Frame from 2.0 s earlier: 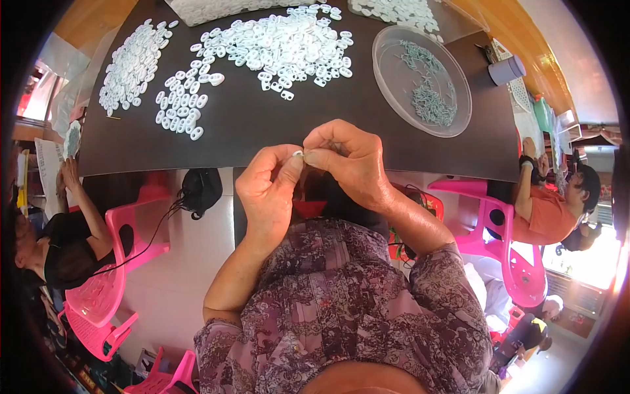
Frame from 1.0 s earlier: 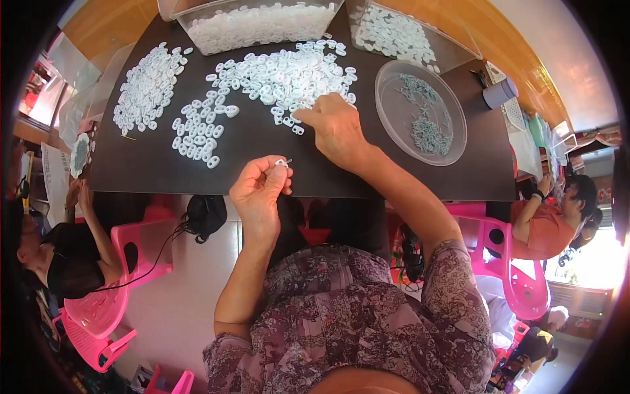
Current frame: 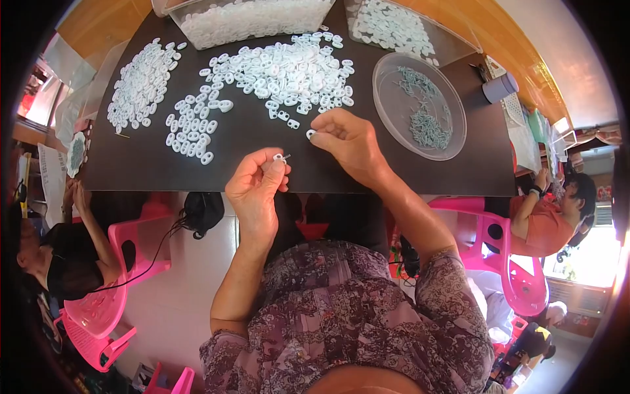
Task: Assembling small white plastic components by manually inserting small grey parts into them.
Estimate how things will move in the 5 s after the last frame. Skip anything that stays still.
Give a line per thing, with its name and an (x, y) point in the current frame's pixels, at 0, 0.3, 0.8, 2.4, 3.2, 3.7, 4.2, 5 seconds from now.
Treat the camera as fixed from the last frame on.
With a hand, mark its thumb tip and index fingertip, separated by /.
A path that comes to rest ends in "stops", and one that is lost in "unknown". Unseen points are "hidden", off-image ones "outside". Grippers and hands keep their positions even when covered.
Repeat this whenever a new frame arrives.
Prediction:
white plastic inner clip: (279, 158) (289, 164) (293, 170) (298, 168) (298, 175) (299, 181) (297, 190) (397, 73)
small grey spring: (286, 157) (298, 162) (299, 166) hidden hidden hidden hidden hidden
white oval two-hole shell: (311, 134) (307, 154) (303, 160) (304, 171) (303, 179) (303, 184) (301, 192) (398, 73)
left hand: (280, 160)/(282, 153) (292, 166)/(291, 154) (297, 172)/(297, 164) (292, 171)/(294, 158) (292, 180)/(294, 169) (289, 185)/(293, 175) (289, 197)/(292, 186) (283, 135)/(290, 121)
right hand: (313, 137)/(317, 130) (313, 152)/(309, 146) (310, 159)/(305, 151) (306, 180)/(306, 159) (303, 188)/(305, 167) (301, 188)/(309, 173) (294, 195)/(304, 180) (405, 79)/(404, 69)

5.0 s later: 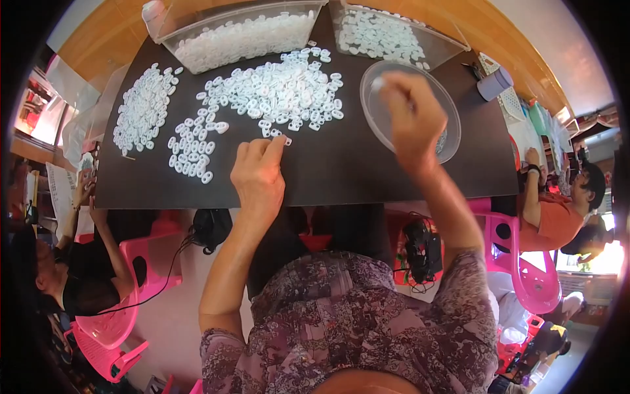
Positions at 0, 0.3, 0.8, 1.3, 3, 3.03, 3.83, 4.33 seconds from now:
white plastic inner clip: (377, 85) (410, 18) hidden hidden hidden hidden hidden hidden
white oval two-hole shell: (378, 84) (410, 18) hidden hidden hidden hidden hidden hidden
white plastic inner clip: (286, 141) (292, 148) (302, 160) (311, 171) (307, 170) (307, 170) (303, 181) (292, 188)
left hand: (276, 154)/(281, 140) (284, 152)/(283, 150) (286, 155)/(291, 147) (305, 177)/(307, 169) (305, 171)/(297, 169) (305, 171)/(297, 168) (302, 180)/(303, 178) (294, 185)/(296, 184)
right hand: (386, 89)/(384, 80) (413, 17)/(414, 11) (392, 91)/(389, 85) (370, 118)/(373, 118) (377, 129)/(378, 128) (378, 128)/(379, 127) (317, 182)/(315, 177) (309, 185)/(309, 178)

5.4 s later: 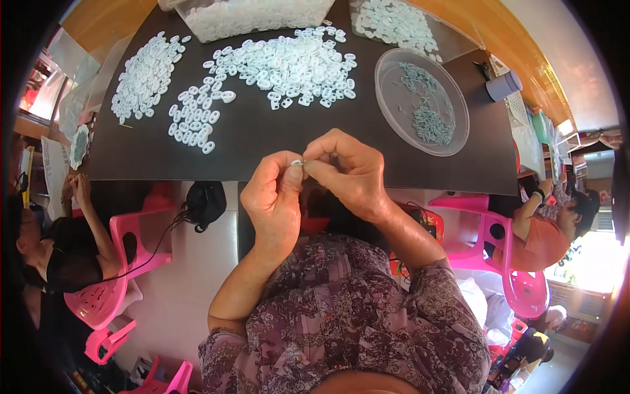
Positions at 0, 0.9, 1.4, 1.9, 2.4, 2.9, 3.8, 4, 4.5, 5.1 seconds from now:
white plastic inner clip: (296, 164) (298, 163) (298, 164) (296, 158) (297, 159) (283, 144) (283, 147) (282, 147) (281, 145) (299, 154)
small grey spring: (303, 164) (305, 162) (304, 161) (303, 160) (297, 151) (292, 142) (292, 146) (291, 146) (289, 143) (306, 150)
white oval two-hole shell: hidden hidden hidden hidden hidden hidden hidden hidden (311, 120) (314, 141)
white oval two-hole shell: hidden hidden hidden hidden hidden hidden (257, 92) (245, 110) stops
left hand: (303, 165)/(302, 161) (300, 164)/(303, 159) (299, 165)/(303, 163) (297, 158)/(301, 156) (298, 160)/(301, 157) (282, 144)/(285, 139) (282, 149)/(285, 141) (281, 148)/(283, 142) (280, 145)/(282, 140) (300, 157)/(299, 143)
right hand: (313, 165)/(310, 158) (316, 160)/(314, 158) (309, 164)/(309, 165) (315, 157)/(310, 157) (308, 160)/(309, 159) (315, 104)/(308, 90) (288, 105)/(284, 101) (287, 102)/(288, 97) (314, 117)/(309, 111) (320, 142)/(310, 134)

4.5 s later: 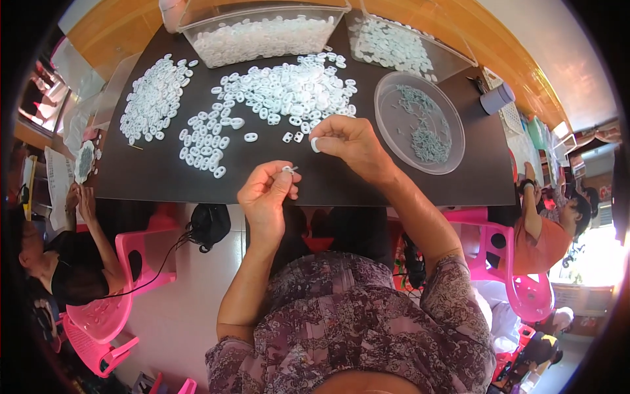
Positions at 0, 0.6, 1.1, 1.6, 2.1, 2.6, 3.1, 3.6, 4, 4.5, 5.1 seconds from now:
white plastic inner clip: (287, 169) (305, 178) (308, 182) (306, 184) (307, 184) (307, 185) (304, 186) (303, 185) (304, 184) (307, 181) (309, 182)
small grey spring: (295, 167) (312, 175) (314, 179) (309, 180) (309, 181) (308, 182) (308, 182) hidden hidden hidden hidden
white oval two-hole shell: (315, 145) (319, 166) (318, 171) (313, 175) (315, 176) (314, 177) (311, 177) (308, 181) (308, 183) (312, 185) (313, 185)
left hand: (286, 169)/(288, 165) (306, 181)/(305, 168) (309, 185)/(309, 174) (306, 186)/(308, 176) (310, 187)/(309, 174) (310, 187)/(309, 172) (306, 188)/(304, 170) stops
right hand: (318, 142)/(312, 137) (325, 167)/(315, 159) (326, 172)/(316, 162) (322, 177)/(313, 167) (324, 178)/(321, 172) (324, 178)/(318, 172) (319, 179)/(313, 173) (317, 183)/(310, 176) (319, 188)/(309, 178) (318, 192)/(313, 173) (317, 194)/(316, 173)

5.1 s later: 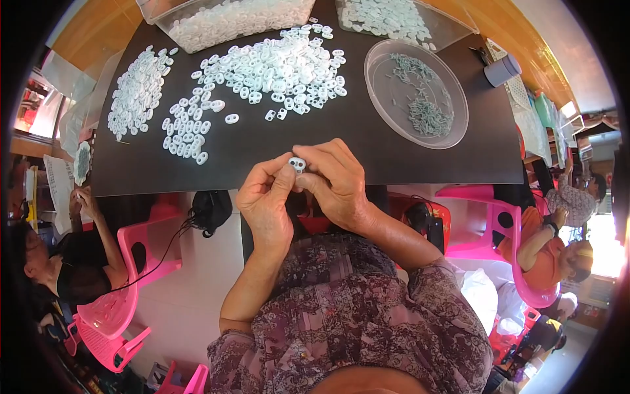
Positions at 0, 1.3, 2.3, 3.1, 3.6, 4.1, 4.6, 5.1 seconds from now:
white plastic inner clip: (293, 163) (291, 174) (335, 125) hidden hidden hidden hidden hidden
white oval two-hole shell: (298, 164) (296, 176) (336, 124) hidden hidden hidden hidden hidden
white plastic inner clip: (270, 115) (270, 115) (270, 115) (273, 117) (274, 119) (286, 139) (283, 141) hidden
left hand: (288, 165)/(288, 155) (280, 181)/(284, 168) (290, 164)/(291, 146) (266, 118)/(265, 118) (267, 121)/(262, 117) (279, 144)/(280, 134) (279, 144)/(276, 137) (330, 129)/(332, 125)
right hand: (303, 175)/(300, 152) (291, 183)/(299, 165) (341, 132)/(342, 124) (404, 68)/(404, 62) (393, 103)/(397, 103) (397, 101)/(398, 101) (391, 102)/(390, 100) (397, 105)/(398, 97)

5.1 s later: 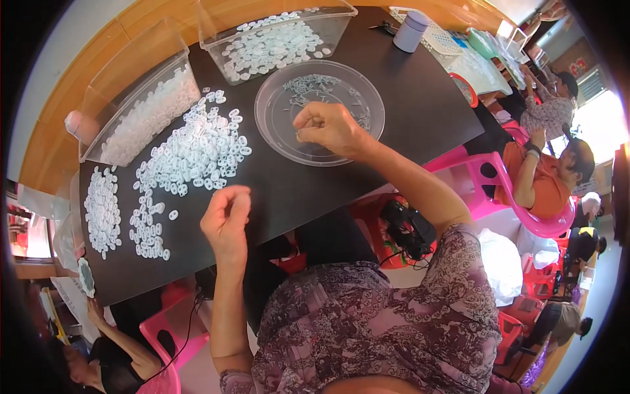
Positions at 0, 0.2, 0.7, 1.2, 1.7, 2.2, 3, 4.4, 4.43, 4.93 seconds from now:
white plastic inner clip: hidden hidden hidden hidden hidden (247, 206) (234, 234) (230, 238) stops
small grey spring: hidden hidden hidden hidden hidden (258, 201) (245, 228) (243, 231) stops
left hand: (244, 194)/(245, 189) (269, 159)/(268, 152) (287, 138)/(285, 140) (285, 138)/(282, 138) (275, 138)/(277, 131) (251, 206)/(247, 198) (240, 232)/(240, 226) (237, 236)/(237, 231) stops
right hand: (301, 136)/(300, 127) (303, 139)/(302, 129) (300, 136)/(298, 125) (294, 134)/(293, 118) (312, 130)/(308, 123) (267, 199)/(259, 188) (253, 225)/(246, 216) (249, 228)/(243, 220) (249, 228)/(243, 220) (247, 230)/(241, 225)

